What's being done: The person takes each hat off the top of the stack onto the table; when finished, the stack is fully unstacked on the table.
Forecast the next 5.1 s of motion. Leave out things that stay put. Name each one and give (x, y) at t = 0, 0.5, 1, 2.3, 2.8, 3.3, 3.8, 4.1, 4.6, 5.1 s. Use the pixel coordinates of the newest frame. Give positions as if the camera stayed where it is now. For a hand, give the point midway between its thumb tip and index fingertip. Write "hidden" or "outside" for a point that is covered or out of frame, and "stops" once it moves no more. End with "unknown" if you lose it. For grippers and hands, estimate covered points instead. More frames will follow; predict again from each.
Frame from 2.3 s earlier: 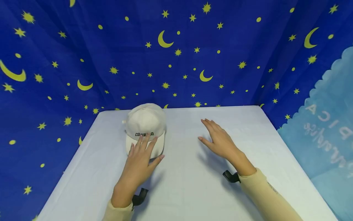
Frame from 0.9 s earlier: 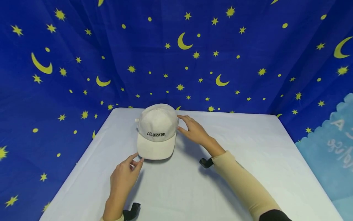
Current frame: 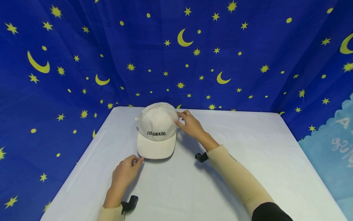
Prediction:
white COLORADO baseball cap: (157, 130) (157, 130) (157, 130) (159, 130) (158, 128) (161, 124) (169, 122) (175, 123) (183, 124) (192, 128)
left hand: (140, 161) (142, 160) (143, 160) (145, 160) (145, 158) (147, 157) (158, 158) (165, 159) (172, 161) (179, 163)
right hand: (174, 117) (174, 119) (174, 119) (176, 117) (176, 114) (180, 108) (188, 103) (195, 103) (203, 104) (212, 110)

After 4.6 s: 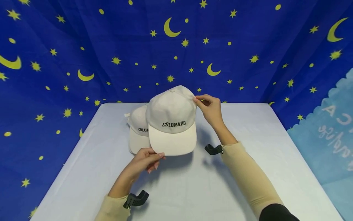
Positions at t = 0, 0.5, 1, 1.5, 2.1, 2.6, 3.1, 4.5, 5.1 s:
white COLORADO baseball cap: (172, 120) (181, 123) (189, 125) (194, 127) (201, 128) (210, 128) (219, 128) (245, 132) (251, 133)
left hand: (163, 157) (170, 159) (177, 162) (183, 163) (189, 164) (198, 163) (208, 163) (232, 162) (238, 162)
right hand: (193, 98) (202, 103) (210, 104) (215, 106) (223, 109) (233, 109) (241, 109) (270, 115) (275, 118)

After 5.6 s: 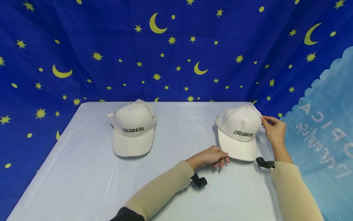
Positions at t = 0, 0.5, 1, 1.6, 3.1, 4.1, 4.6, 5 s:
left hand: (227, 160) (227, 159) (227, 160) (228, 160) (229, 159) (230, 160) (231, 162) (222, 155)
right hand: (261, 117) (261, 119) (259, 121) (260, 120) (260, 121) (259, 122) (259, 115) (255, 113)

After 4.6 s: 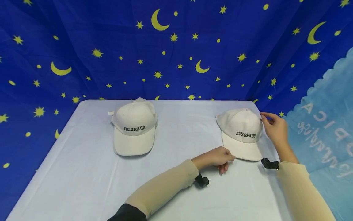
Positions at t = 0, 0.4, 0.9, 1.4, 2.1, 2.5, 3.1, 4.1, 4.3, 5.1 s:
left hand: (233, 161) (224, 155) (214, 152) (202, 146) (188, 146) (182, 143) (165, 143) (150, 150) (147, 151) (130, 150)
right hand: (261, 115) (257, 112) (249, 111) (239, 112) (227, 116) (222, 118) (213, 120) (191, 123) (186, 123) (169, 120)

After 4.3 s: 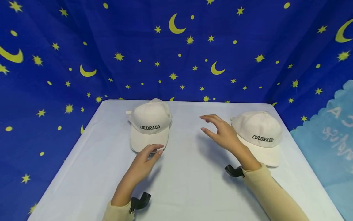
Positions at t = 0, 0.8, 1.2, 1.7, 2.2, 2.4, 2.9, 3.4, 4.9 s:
white COLORADO baseball cap: (150, 125) (150, 125) (150, 125) (150, 125) (150, 125) (150, 125) (150, 125) (150, 124) (154, 117)
left hand: (161, 149) (145, 147) (139, 147) (133, 148) (132, 147) (131, 147) (132, 153) (135, 151) (141, 146)
right hand: (199, 123) (182, 120) (175, 114) (170, 111) (169, 108) (168, 109) (166, 112) (167, 112) (172, 103)

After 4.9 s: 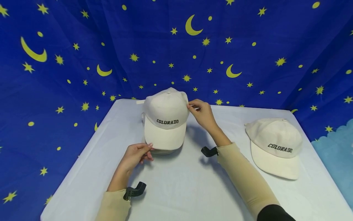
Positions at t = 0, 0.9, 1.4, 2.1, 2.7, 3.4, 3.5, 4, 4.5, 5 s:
white COLORADO baseball cap: (166, 118) (186, 120) (195, 122) (207, 125) (214, 127) (227, 129) (228, 130) (230, 131) (230, 132) (231, 135)
left hand: (152, 147) (171, 149) (179, 152) (190, 153) (197, 156) (209, 157) (210, 157) (213, 157) stops
right hand: (185, 105) (206, 106) (217, 109) (230, 112) (237, 115) (251, 119) (252, 119) (253, 121) (252, 122) (251, 124)

